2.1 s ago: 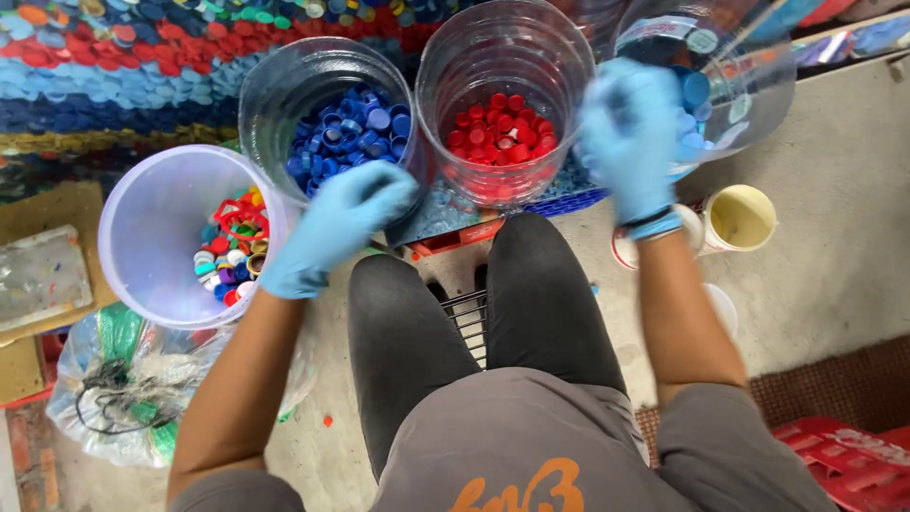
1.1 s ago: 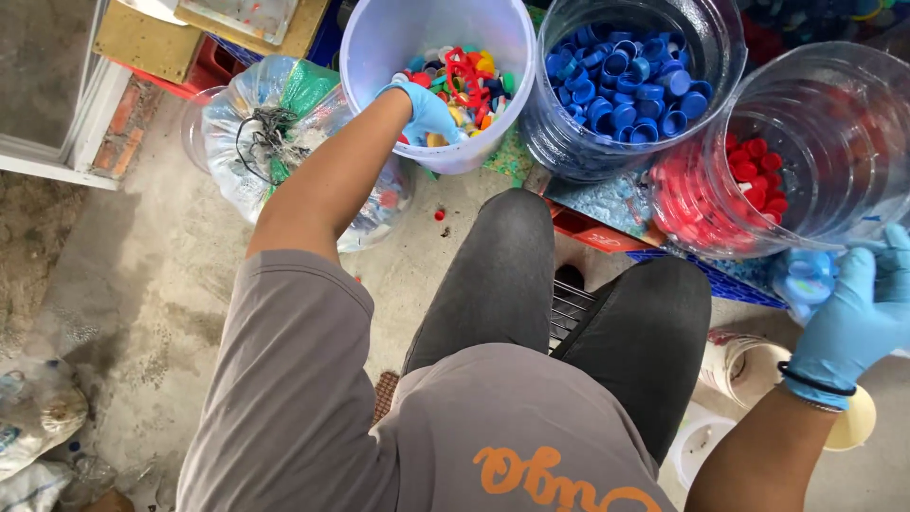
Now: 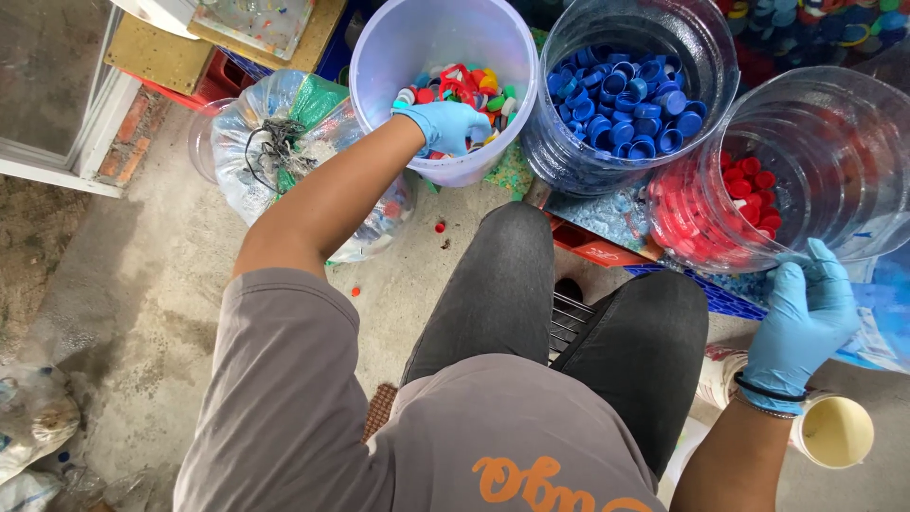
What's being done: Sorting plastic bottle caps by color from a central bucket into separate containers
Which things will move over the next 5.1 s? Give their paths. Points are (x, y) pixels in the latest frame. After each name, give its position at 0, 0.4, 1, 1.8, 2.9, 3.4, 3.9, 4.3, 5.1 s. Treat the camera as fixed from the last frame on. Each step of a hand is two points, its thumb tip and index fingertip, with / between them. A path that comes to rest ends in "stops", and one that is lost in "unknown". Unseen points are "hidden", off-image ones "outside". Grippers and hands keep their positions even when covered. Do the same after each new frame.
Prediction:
dark blue bottle cap: hidden hidden (468, 112) (558, 133) hidden hidden hidden hidden hidden
dark blue bottle cap: hidden hidden hidden hidden hidden (454, 134) (558, 81) hidden hidden
left hand: (462, 151)/(480, 141) (476, 151)/(483, 136) (466, 129)/(471, 108) (547, 161)/(566, 118) (459, 163)/(461, 161) (461, 131)/(459, 131) (571, 101)/(580, 75) (406, 101)/(409, 107) (413, 136)/(402, 143)
right hand: (792, 264)/(811, 242) (788, 264)/(806, 243) (779, 262)/(800, 244) (555, 134)/(560, 116) (628, 225)/(632, 197) (600, 219)/(605, 191) (553, 111)/(580, 73) (653, 99)/(690, 53) (644, 183)/(660, 153)

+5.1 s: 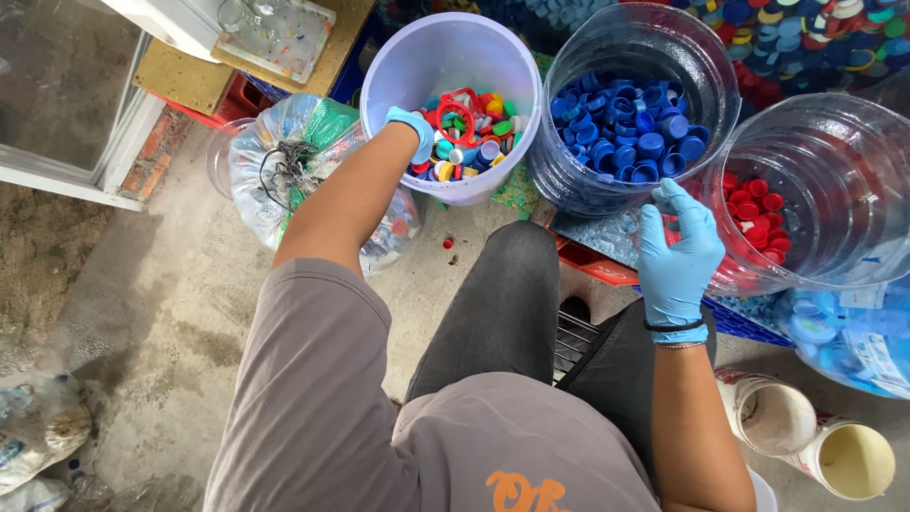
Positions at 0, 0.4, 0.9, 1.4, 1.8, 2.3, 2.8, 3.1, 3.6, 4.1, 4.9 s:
left hand: (425, 157)/(413, 163) (427, 184)/(421, 187) (438, 156)/(434, 158) (442, 141)/(442, 141) (416, 127)/(425, 133) (567, 152)/(569, 130) (468, 139)/(467, 143) (472, 177)/(489, 158) (455, 156)/(473, 131) (473, 150)/(483, 145) (462, 154)/(463, 142)
right hand: (650, 207)/(666, 179) (644, 210)/(658, 187) (639, 211)/(653, 187) (634, 213)/(650, 190) (611, 212)/(626, 183) (548, 175)/(577, 137) (652, 134)/(701, 97) (653, 157)/(681, 127) (639, 182)/(662, 152) (628, 187)/(648, 158) (628, 193)/(651, 166)

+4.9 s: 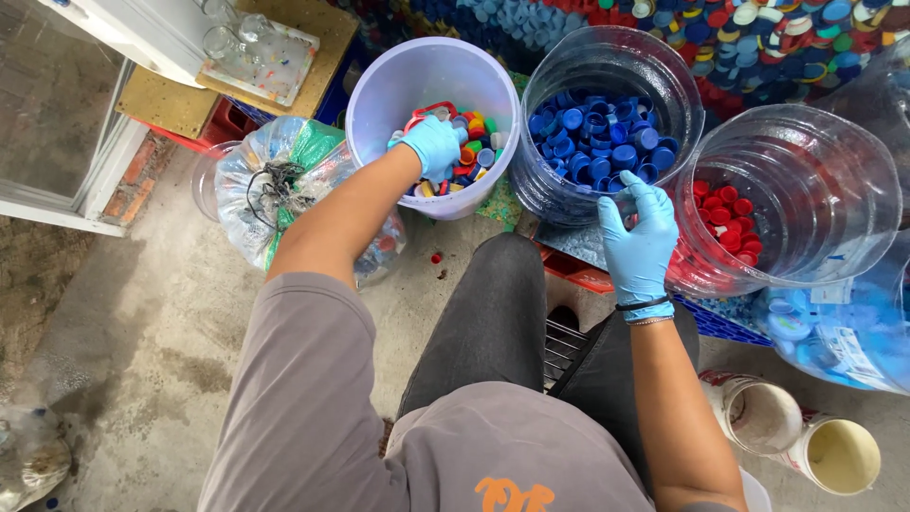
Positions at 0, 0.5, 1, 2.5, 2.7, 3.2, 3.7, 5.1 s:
light blue bottle cap: hidden (531, 133) (749, 251) hidden hidden hidden hidden hidden
pale blue bottle cap: hidden hidden hidden hidden hidden (532, 193) (821, 237) hidden
left hand: (445, 169)/(446, 157) (527, 144)/(534, 124) (727, 273)/(785, 221) (479, 165)/(477, 165) (466, 149)/(473, 149) (546, 189)/(536, 175) (627, 188)/(640, 173) (435, 195)/(422, 179)
right hand: (604, 200)/(623, 173) (592, 202)/(596, 175) (762, 259)/(759, 243) (786, 293)/(810, 271) (723, 271)/(730, 252) (521, 216)/(547, 173) (795, 239)/(820, 232) (665, 276)/(676, 252)

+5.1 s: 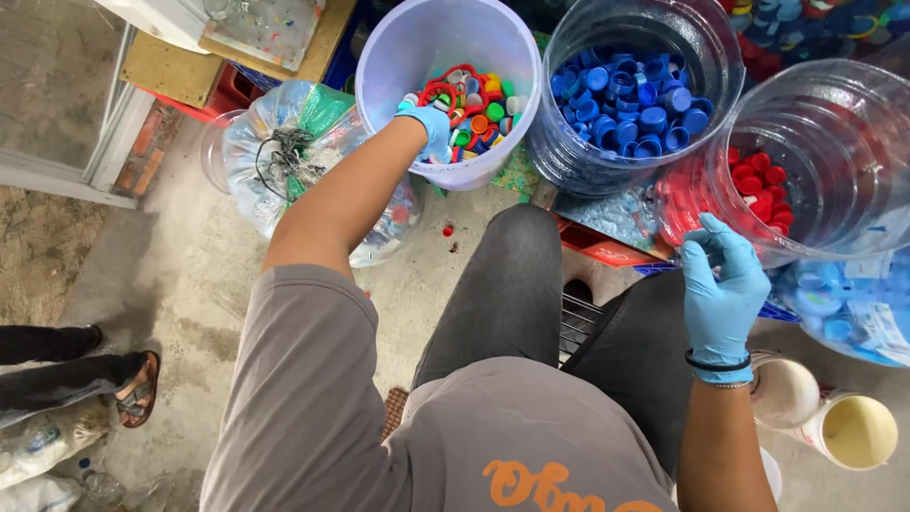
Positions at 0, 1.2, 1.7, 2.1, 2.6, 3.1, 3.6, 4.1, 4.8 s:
gold bottle cap: hidden (448, 111) (451, 107) (455, 111) (440, 129) (437, 130) (435, 132) hidden hidden
dark blue bottle cap: hidden hidden (473, 99) (487, 102) (653, 120) outside (905, 176) (682, 79) hidden
light blue bottle cap: hidden (470, 105) hidden hidden hidden hidden hidden (691, 107) hidden
left hand: (448, 162)/(435, 145) (472, 106)/(474, 101) (478, 78)/(486, 83) (482, 82)/(493, 82) (468, 115)/(459, 116) (466, 123)/(468, 121) (462, 123)/(464, 120) (467, 132)/(461, 128) (462, 145)/(454, 140)
right hand: (691, 243)/(705, 218) (589, 197)/(598, 165) (475, 117)/(476, 81) (479, 112)/(477, 77) (637, 134)/(664, 94) outside outside/(896, 175) (693, 69)/(677, 71) (870, 164)/(878, 141)

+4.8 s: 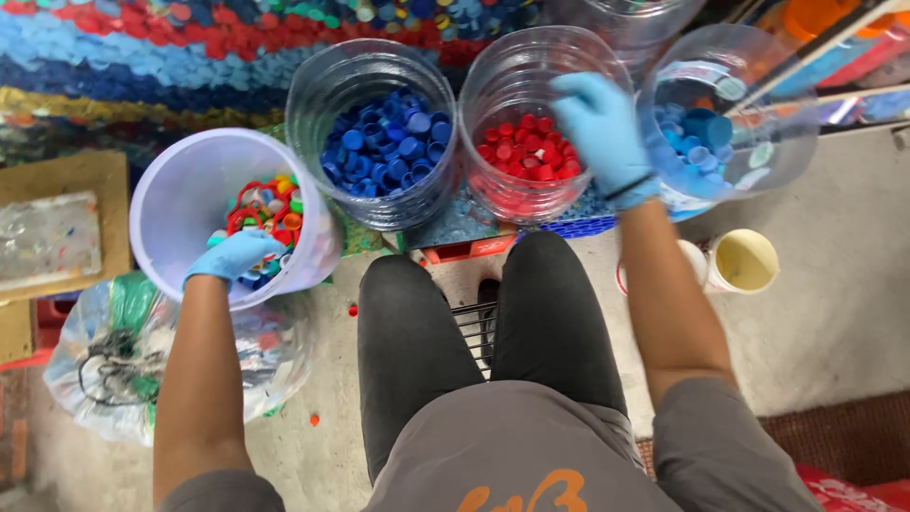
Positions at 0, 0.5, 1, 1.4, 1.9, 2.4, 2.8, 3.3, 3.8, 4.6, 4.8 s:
red bottle cap: hidden hidden hidden hidden hidden (271, 207) (334, 188) (556, 117) hidden hidden hidden
red bottle cap: hidden hidden hidden hidden hidden hidden hidden hidden (256, 199) (531, 111) hidden
left hand: (282, 250)/(271, 251) (268, 215)/(271, 206) (245, 193)/(272, 206) (232, 189)/(261, 200) (242, 194)/(243, 187) (269, 201)/(260, 197) (288, 229)/(289, 228) (283, 235)/(286, 229) (254, 202)/(260, 191) (274, 209)/(287, 205) (276, 231)/(291, 223)
right hand: (559, 102)/(552, 84) (720, 90)/(748, 73) (332, 211)/(321, 186) (280, 236)/(260, 218) (269, 219)/(243, 186) (261, 219)/(247, 200) (334, 203)/(333, 179) (552, 127)/(556, 99) (479, 184)/(476, 162) (523, 125)/(535, 93) (592, 127)/(596, 103)

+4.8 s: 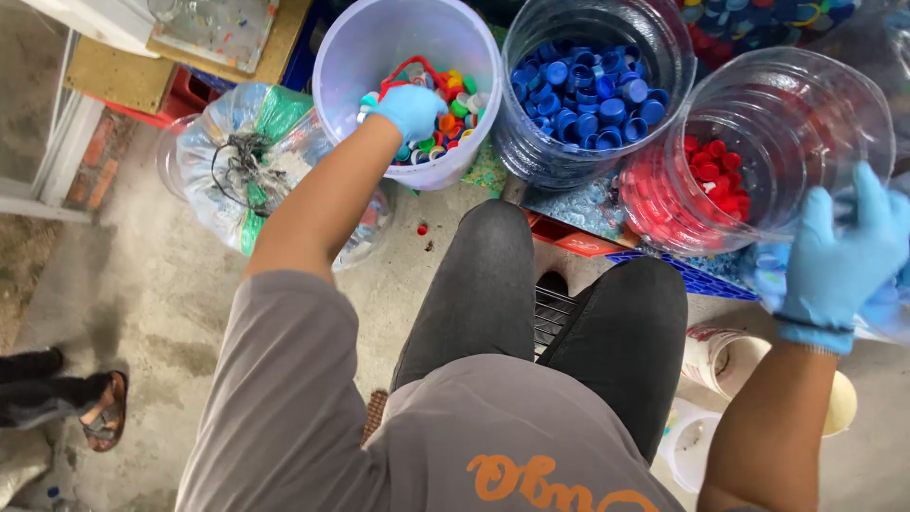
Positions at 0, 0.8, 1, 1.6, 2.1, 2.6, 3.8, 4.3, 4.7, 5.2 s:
red bottle cap: hidden (442, 83) (546, 118) (799, 158) hidden hidden hidden hidden hidden hidden
red bottle cap: hidden hidden hidden hidden hidden (445, 88) (757, 205) hidden hidden hidden
left hand: (422, 122)/(437, 122) (438, 88)/(438, 95) (549, 119)/(550, 125) (472, 63)/(478, 72) (436, 105)/(459, 97) (438, 86)/(450, 79) (400, 123)/(394, 124) (395, 139)/(400, 134) (418, 128)/(405, 131) (584, 129)/(589, 130)
right hand: (823, 193)/(849, 171) (728, 221)/(738, 199) (608, 194)/(649, 150) (772, 166)/(819, 126) (794, 215)/(818, 185) (769, 210)/(792, 185) (813, 194)/(860, 162) (775, 222)/(795, 198) (760, 218)/(775, 198) (597, 179)/(638, 138)

